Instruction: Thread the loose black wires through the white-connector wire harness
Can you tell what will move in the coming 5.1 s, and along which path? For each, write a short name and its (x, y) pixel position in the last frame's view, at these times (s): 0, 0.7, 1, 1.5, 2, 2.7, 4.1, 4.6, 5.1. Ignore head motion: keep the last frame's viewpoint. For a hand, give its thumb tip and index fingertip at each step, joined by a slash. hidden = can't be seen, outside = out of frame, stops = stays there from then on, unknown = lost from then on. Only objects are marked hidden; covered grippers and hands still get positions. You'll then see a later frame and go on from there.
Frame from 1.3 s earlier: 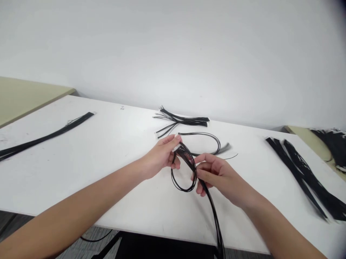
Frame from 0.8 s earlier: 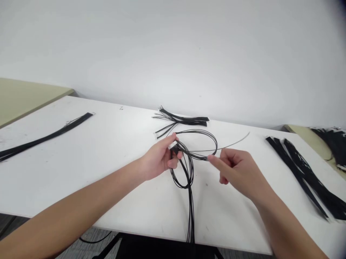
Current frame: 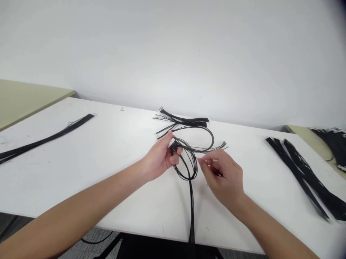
black wire harness with white connectors: (189, 154) (190, 161) (189, 160) (188, 168) (179, 154) (188, 159) (192, 168) (192, 169) (192, 172)
left hand: (174, 131)/(176, 141) (184, 141)/(185, 153) (181, 138)/(182, 149) (191, 157)/(193, 173) (181, 142)/(185, 155) (185, 146)/(190, 158) (185, 145)/(189, 171) (186, 147)/(191, 173) (191, 150)/(189, 173)
right hand: (202, 160)/(204, 163) (202, 154)/(204, 159) (195, 169)/(202, 154) (214, 140)/(212, 150) (196, 168)/(198, 161) (207, 163)/(204, 166) (224, 150)/(222, 151) (213, 157)/(213, 161) (211, 159)/(208, 163)

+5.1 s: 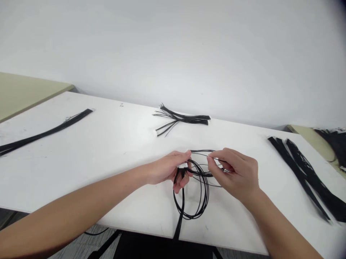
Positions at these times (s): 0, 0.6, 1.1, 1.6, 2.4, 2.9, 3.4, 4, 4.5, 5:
black wire harness with white connectors: (194, 171) (193, 177) (193, 178) (193, 179) (192, 162) (191, 159) (192, 159) (192, 157) stops
left hand: (193, 148)/(190, 172) (195, 154)/(191, 176) (197, 158)/(190, 178) (197, 159)/(190, 178) (185, 144)/(185, 161) (185, 142)/(189, 161) (185, 142)/(192, 162) (184, 140)/(192, 160) (185, 141)/(193, 164) (183, 139)/(196, 160)
right hand: (213, 158)/(210, 162) (202, 162)/(197, 162) (202, 160)/(197, 162) (201, 161)/(197, 163) (202, 158)/(200, 163) (201, 163)/(202, 164) (189, 173)/(195, 184) (191, 174)/(195, 179) (187, 170)/(185, 174) (191, 162)/(187, 171)

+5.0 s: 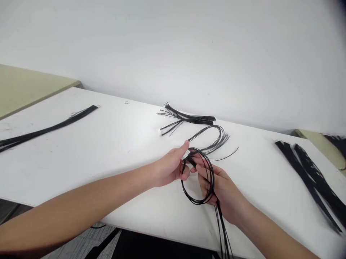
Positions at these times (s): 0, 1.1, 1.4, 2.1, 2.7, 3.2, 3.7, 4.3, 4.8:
black wire harness with white connectors: (199, 157) (201, 160) (201, 161) (202, 161) (201, 165) (200, 166) (200, 166) (201, 177) (201, 179)
left hand: (190, 139)/(202, 162) (195, 142)/(198, 166) (198, 144)/(200, 169) (195, 142)/(199, 165) (195, 143)/(194, 168) (194, 143)/(195, 171) (196, 145)/(194, 173) (201, 154)/(197, 181) (202, 158)/(196, 183)
right hand: (198, 163)/(193, 172) (199, 168)/(194, 168) (199, 169)/(197, 168) (257, 146)/(252, 146) (273, 142)/(271, 143) (217, 165)/(221, 175) (217, 165)/(219, 174) (209, 164)/(207, 164) (208, 164)/(204, 167)

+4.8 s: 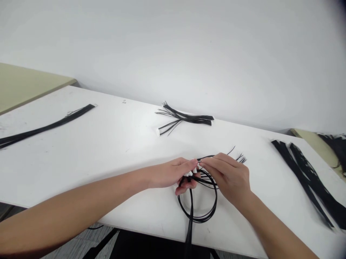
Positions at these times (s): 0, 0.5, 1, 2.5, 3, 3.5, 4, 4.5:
black wire harness with white connectors: (199, 178) (200, 180) (201, 175) (199, 156) (200, 160) (199, 166) stops
left hand: (200, 158)/(194, 183) (202, 161)/(193, 183) (201, 156)/(194, 180) (187, 139)/(193, 156) (191, 141)/(196, 164) (193, 147)/(189, 172) stops
right hand: (206, 164)/(202, 166) (206, 166)/(201, 168) (212, 159)/(210, 156) (267, 154)/(262, 162) (269, 135)/(261, 141) (221, 159)/(220, 165) (221, 159)/(221, 167) (220, 160)/(218, 165)

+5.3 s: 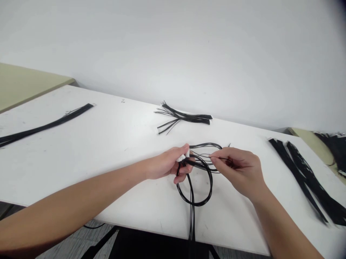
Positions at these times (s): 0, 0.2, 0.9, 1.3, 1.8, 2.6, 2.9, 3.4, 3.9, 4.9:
black wire harness with white connectors: (197, 164) (197, 164) (195, 175) (195, 175) (195, 150) (195, 151) (195, 150) (196, 155) (196, 158) (196, 161)
left hand: (190, 144)/(187, 168) (191, 145)/(188, 167) (196, 153)/(188, 176) (196, 154)/(188, 177) (184, 137)/(186, 154) (183, 137)/(189, 153) (184, 137)/(190, 154) (187, 139)/(194, 159) (189, 140)/(187, 163) (190, 143)/(187, 169)
right hand: (214, 160)/(212, 164) (215, 155)/(213, 158) (203, 162)/(198, 165) (203, 162)/(198, 165) (218, 154)/(218, 155) (200, 166)/(199, 169) (201, 167)/(204, 175) (208, 160)/(207, 158) (262, 139)/(252, 139) (212, 158)/(218, 169)

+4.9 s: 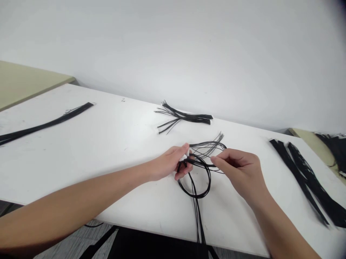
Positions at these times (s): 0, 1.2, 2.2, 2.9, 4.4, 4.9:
black wire harness with white connectors: (197, 161) (196, 167) (197, 155) (196, 152) (196, 157) (197, 160)
left hand: (191, 143)/(187, 169) (194, 148)/(187, 174) (186, 138)/(184, 159) (184, 137)/(188, 157) (188, 138)/(188, 157) (189, 140)/(185, 164)
right hand: (212, 158)/(219, 169) (211, 158)/(211, 161) (230, 156)/(235, 153) (203, 161)/(199, 157) (222, 153)/(219, 156) (221, 154)/(221, 158)

